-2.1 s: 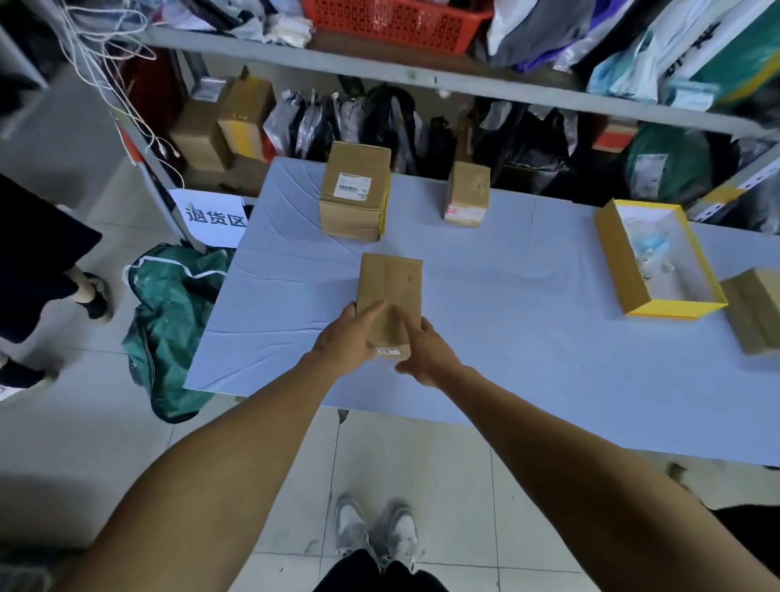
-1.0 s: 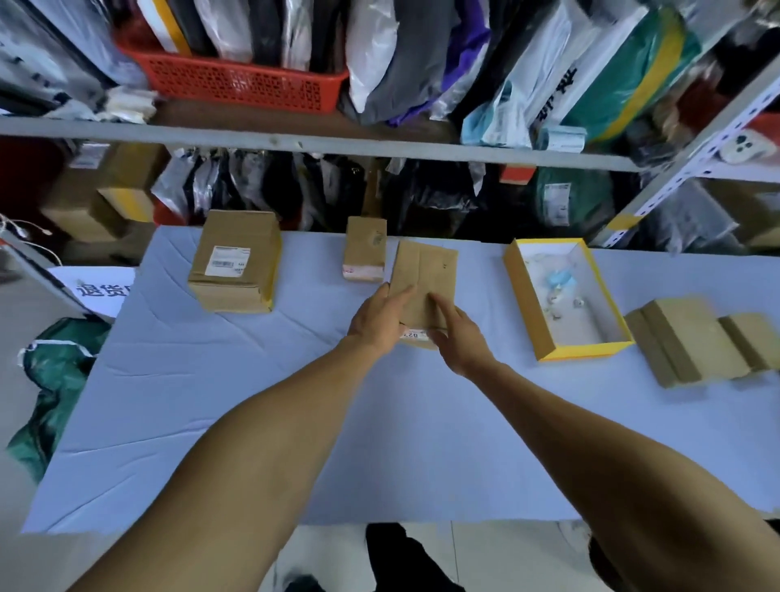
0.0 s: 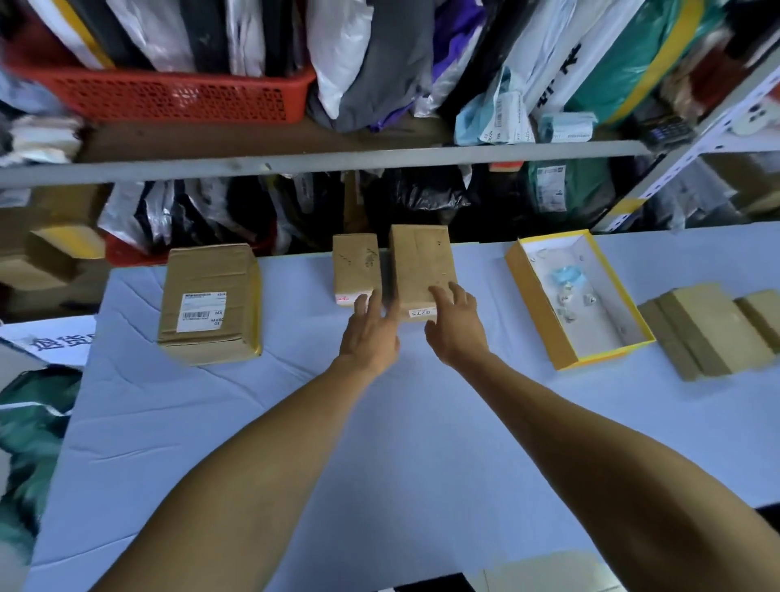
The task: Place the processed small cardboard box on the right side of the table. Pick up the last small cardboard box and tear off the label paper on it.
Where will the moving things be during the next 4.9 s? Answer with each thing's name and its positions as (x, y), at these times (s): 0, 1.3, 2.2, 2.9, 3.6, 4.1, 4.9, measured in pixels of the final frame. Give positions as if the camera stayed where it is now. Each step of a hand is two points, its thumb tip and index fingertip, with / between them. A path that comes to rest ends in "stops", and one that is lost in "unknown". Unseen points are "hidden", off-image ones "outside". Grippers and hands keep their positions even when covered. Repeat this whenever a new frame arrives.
wide cardboard box with yellow tape: (211, 303) (212, 302) (220, 328) (280, 460) (295, 453) stops
left hand: (394, 332)/(395, 293) (165, 366)/(159, 308) (164, 395)/(169, 341) (236, 567)/(242, 498) (273, 539)/(265, 486) stops
right hand: (436, 321)/(434, 286) (214, 361)/(222, 301) (201, 389)/(209, 332) (280, 557)/(293, 476) (301, 506)/(302, 475) (316, 485)/(306, 470) (315, 489)/(304, 471)

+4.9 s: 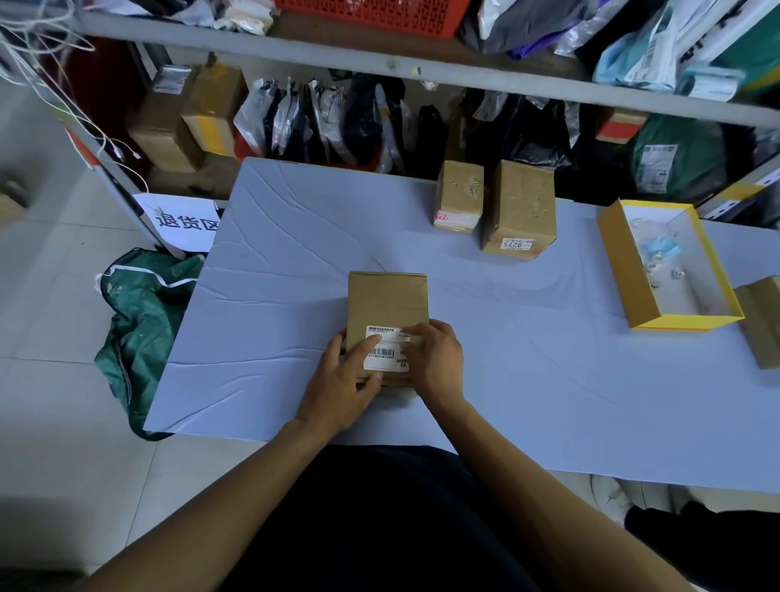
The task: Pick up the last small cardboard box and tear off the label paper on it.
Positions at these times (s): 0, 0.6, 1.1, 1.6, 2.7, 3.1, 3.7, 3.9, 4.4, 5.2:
left hand: (377, 373)/(374, 334) (376, 373)/(373, 335) (377, 372)/(373, 335) (377, 372)/(373, 336) (379, 370)/(374, 333) (383, 371)/(362, 317) stops
right hand: (414, 345)/(405, 331) (410, 345)/(404, 334) (409, 344)/(404, 330) (408, 344)/(404, 331) (408, 329)/(403, 333) (400, 330)/(406, 333) stops

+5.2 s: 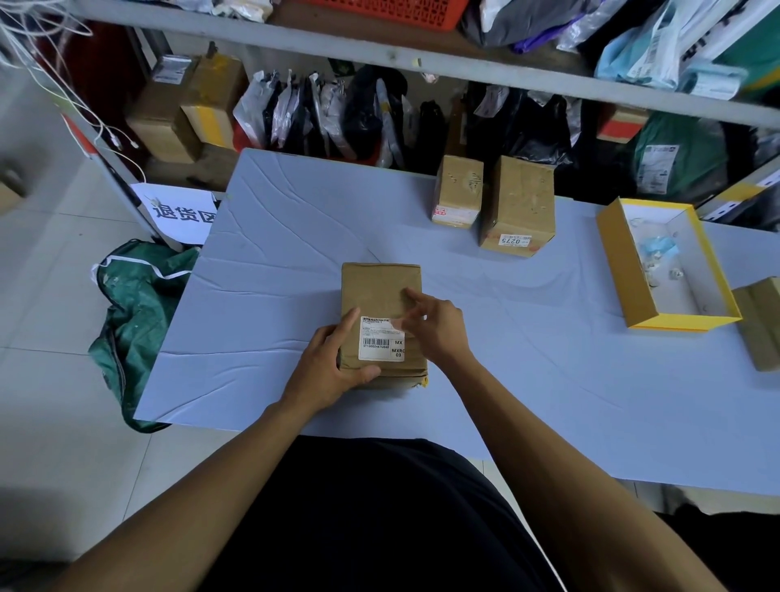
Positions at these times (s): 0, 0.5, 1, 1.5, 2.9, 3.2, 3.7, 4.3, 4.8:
white barcode label (main piece): (384, 339) (384, 339) (384, 339) (384, 339) (386, 338) (387, 339) (387, 339) (388, 338) (393, 326)

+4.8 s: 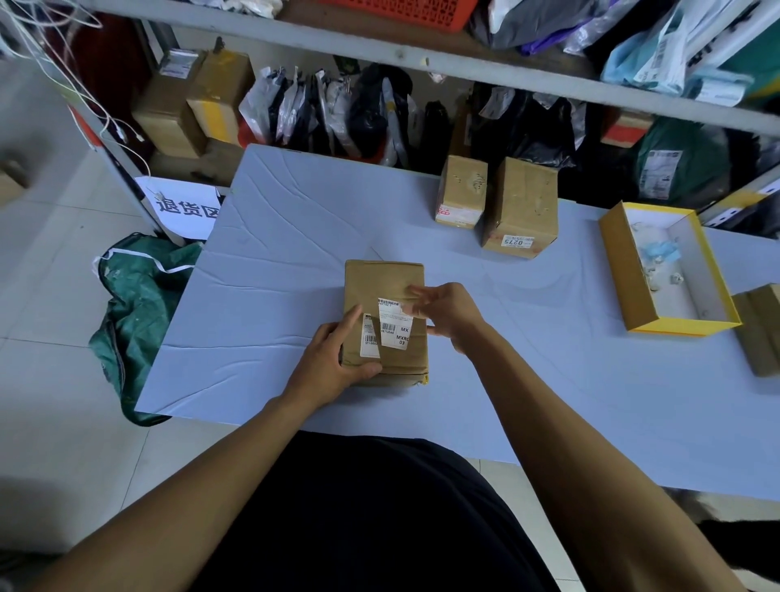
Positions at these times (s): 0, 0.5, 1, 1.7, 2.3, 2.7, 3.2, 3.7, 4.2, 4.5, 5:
wide cardboard box with yellow tape: (385, 321) (378, 321) (380, 357) (384, 348) stops
white barcode label (main piece): (395, 323) (387, 258) (366, 278) (411, 277) stops
left hand: (379, 363)/(358, 302) (363, 346)/(350, 296) (347, 345)/(354, 313) (342, 314)/(365, 281) (341, 317)/(365, 296) (340, 319)/(366, 293) (344, 319)/(365, 289) (349, 313)/(360, 290) (342, 313)/(363, 295) (341, 317)/(363, 293) (341, 316)/(370, 289)
right hand: (401, 311)/(407, 313) (395, 291)/(399, 263) (360, 361)/(370, 280) (375, 338)/(411, 281) stops

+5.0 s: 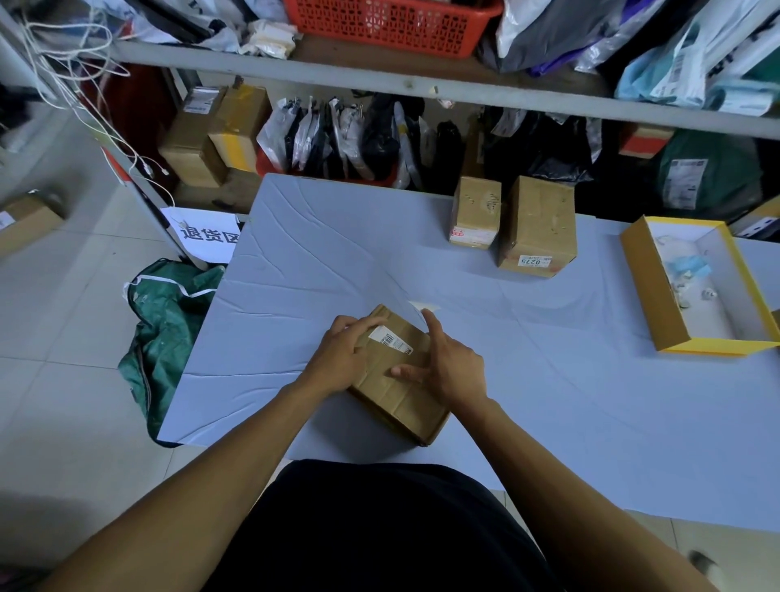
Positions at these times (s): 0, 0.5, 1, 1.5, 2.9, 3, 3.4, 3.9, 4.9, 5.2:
left hand: (356, 345)/(384, 317) (366, 341)/(379, 335) (361, 343)/(378, 323) (366, 342)/(382, 326) (373, 338)/(379, 324) (377, 332)/(381, 324) (375, 318)/(380, 323) stops

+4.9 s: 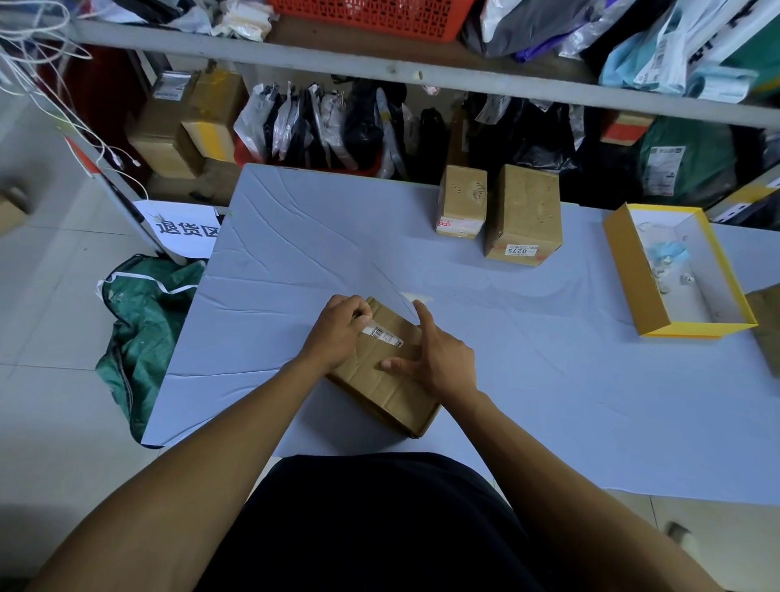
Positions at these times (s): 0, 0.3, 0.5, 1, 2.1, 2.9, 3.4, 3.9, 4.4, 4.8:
wide cardboard box with yellow tape: (385, 367) (385, 367) (384, 368) (384, 368) (382, 362) (377, 342) (376, 335) (376, 334) (375, 333) (371, 330)
white barcode label (main piece): (414, 298) (416, 297) (416, 298) (414, 299) (413, 287) (423, 282) (429, 281) (430, 286) (424, 279) (385, 260)
narrow white barcode label strip: (381, 334) (382, 334) (382, 334) (382, 336) (359, 247) (324, 277) (326, 274) (317, 260) (307, 249) (364, 250)
left hand: (363, 315)/(367, 319) (364, 315)/(367, 320) (363, 315)/(366, 320) (361, 318)/(366, 323) (374, 335)/(359, 260) (375, 385)/(325, 285) (380, 358)/(327, 283) (370, 325)/(319, 278) (350, 304)/(309, 266) (375, 379)/(355, 267)
right hand: (381, 358)/(419, 299) (381, 358)/(419, 299) (381, 358)/(419, 299) (380, 358)/(418, 300) (379, 356)/(417, 290) (372, 375)/(425, 289) (381, 340)/(428, 287) (403, 318)/(434, 291) (409, 312)/(433, 285) (369, 370)/(393, 269)

